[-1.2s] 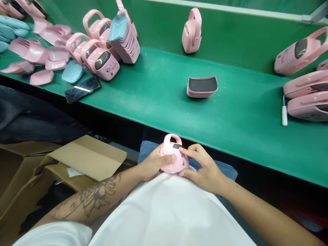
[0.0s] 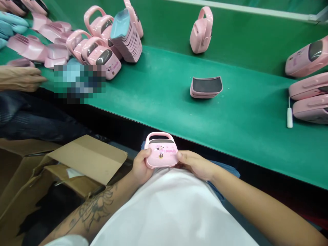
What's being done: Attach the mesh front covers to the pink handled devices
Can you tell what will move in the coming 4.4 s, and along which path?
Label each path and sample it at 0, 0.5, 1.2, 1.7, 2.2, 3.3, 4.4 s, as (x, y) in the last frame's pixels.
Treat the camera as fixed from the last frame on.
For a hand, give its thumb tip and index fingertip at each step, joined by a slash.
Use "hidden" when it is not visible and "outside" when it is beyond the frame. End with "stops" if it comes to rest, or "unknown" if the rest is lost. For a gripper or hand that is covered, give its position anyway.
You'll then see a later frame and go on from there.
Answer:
pink handled device: (161, 150) (166, 150) (182, 156) (182, 157) (181, 157) (198, 162) (182, 172)
pink mesh front cover: (162, 155) (166, 161) (190, 166) hidden hidden hidden hidden
left hand: (151, 149)/(166, 143) (152, 155)/(164, 140) (181, 170)/(178, 141) (187, 169)/(182, 146) (188, 171)/(181, 147) (201, 175)/(193, 154) (190, 182)/(182, 167)
right hand: (177, 153)/(168, 164) (173, 170)/(171, 147) (191, 168)/(192, 139) (187, 163)/(186, 144) (186, 160)/(185, 143) (202, 154)/(191, 152) (183, 161)/(180, 166)

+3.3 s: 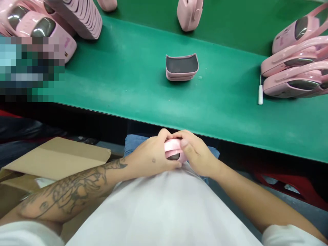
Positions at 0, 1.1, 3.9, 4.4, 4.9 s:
pink handled device: (175, 150) (161, 162) hidden hidden (150, 155)
left hand: (178, 163)/(170, 143) (169, 171)/(161, 158) unknown
right hand: (176, 142)/(167, 141) (160, 152)/(159, 156) unknown

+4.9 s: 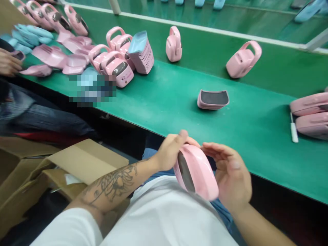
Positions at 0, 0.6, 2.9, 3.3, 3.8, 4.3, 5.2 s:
pink handled device: (196, 171) (198, 160) (243, 136) (322, 83) (309, 53) (325, 58) (325, 58)
pink handled device: (243, 60) (243, 60) (243, 60) (243, 60) (250, 63) (245, 51) (191, 113)
pink mesh front cover: hidden hidden (219, 152) (266, 106) hidden hidden hidden
left hand: (191, 128)/(203, 152) (170, 120)/(194, 135) (222, 140)/(214, 127) (248, 96)/(245, 88) (261, 73)/(253, 43) (277, 37)/(261, 39) (197, 108)/(190, 97)
right hand: (233, 160)/(214, 148) (184, 173)/(208, 145) (246, 146)/(225, 132) (281, 105)/(297, 96) (287, 61)/(299, 60) (265, 78)/(260, 76) (239, 98)/(236, 105)

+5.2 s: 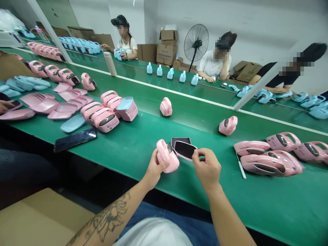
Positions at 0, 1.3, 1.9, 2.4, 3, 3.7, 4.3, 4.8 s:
pink handled device: (168, 156) (175, 170) (166, 170) (169, 172) (172, 178) (173, 174) (169, 166) (166, 170)
pink mesh front cover: (185, 150) (197, 160) (174, 174) (177, 179) (178, 184) (177, 178) (170, 167) (165, 180)
left hand: (167, 160)/(164, 147) (182, 181)/(166, 155) (170, 184)/(163, 155) (179, 188)/(171, 158) (174, 179)/(179, 168) (174, 168)/(180, 165) (162, 158)/(174, 154) (152, 155)/(165, 160)
right hand: (196, 150)/(196, 154) (208, 163)/(207, 161) (172, 185)/(175, 162) (173, 194)/(179, 168) (177, 196)/(175, 179) (182, 190)/(182, 168) (186, 165)/(169, 175) (169, 192)/(173, 166)

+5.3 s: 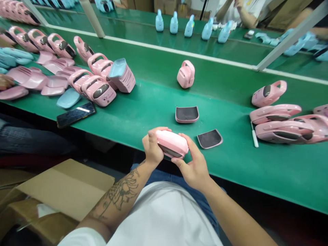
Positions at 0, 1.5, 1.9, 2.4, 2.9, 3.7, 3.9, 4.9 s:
pink handled device: (171, 143) (252, 86) stops
pink handled device: (186, 74) (186, 74) (190, 72) (170, 131) (170, 141) (174, 144) (178, 146) (172, 138)
pink mesh front cover: (210, 139) (233, 110) (239, 110) (192, 131) (178, 146) (179, 150) (186, 153) (179, 143)
left hand: (147, 132)/(168, 133) (199, 92)/(197, 77) (203, 74)/(190, 63) (179, 139)/(173, 114) (179, 155)/(172, 124) (178, 149)/(181, 131) (185, 153)/(185, 134) (164, 139)/(175, 130)
right hand: (172, 159)/(180, 136) (243, 107)/(219, 106) (249, 110)/(224, 107) (189, 132)/(189, 118) (180, 143)/(181, 130) (176, 161)/(178, 147) (181, 162)/(185, 148) (186, 143)/(173, 142)

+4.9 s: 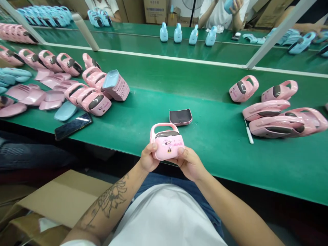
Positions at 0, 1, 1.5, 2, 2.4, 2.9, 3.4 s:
pink handled device: (167, 141) (161, 144) (164, 148) (166, 150) (175, 152) (175, 151) (181, 149)
pink mesh front cover: (169, 148) (157, 154) hidden hidden hidden hidden hidden
left hand: (157, 144)/(169, 134) (141, 133)/(156, 133) (139, 135)/(162, 137) (149, 137)/(160, 134) (177, 166)/(175, 139) (180, 162)/(177, 140) (184, 161)/(185, 140)
right hand: (178, 146)/(167, 145) (167, 161)/(174, 137) (167, 161)/(174, 139) (169, 161)/(174, 139) (177, 158)/(181, 136) (179, 158)/(184, 139) (184, 162)/(185, 136)

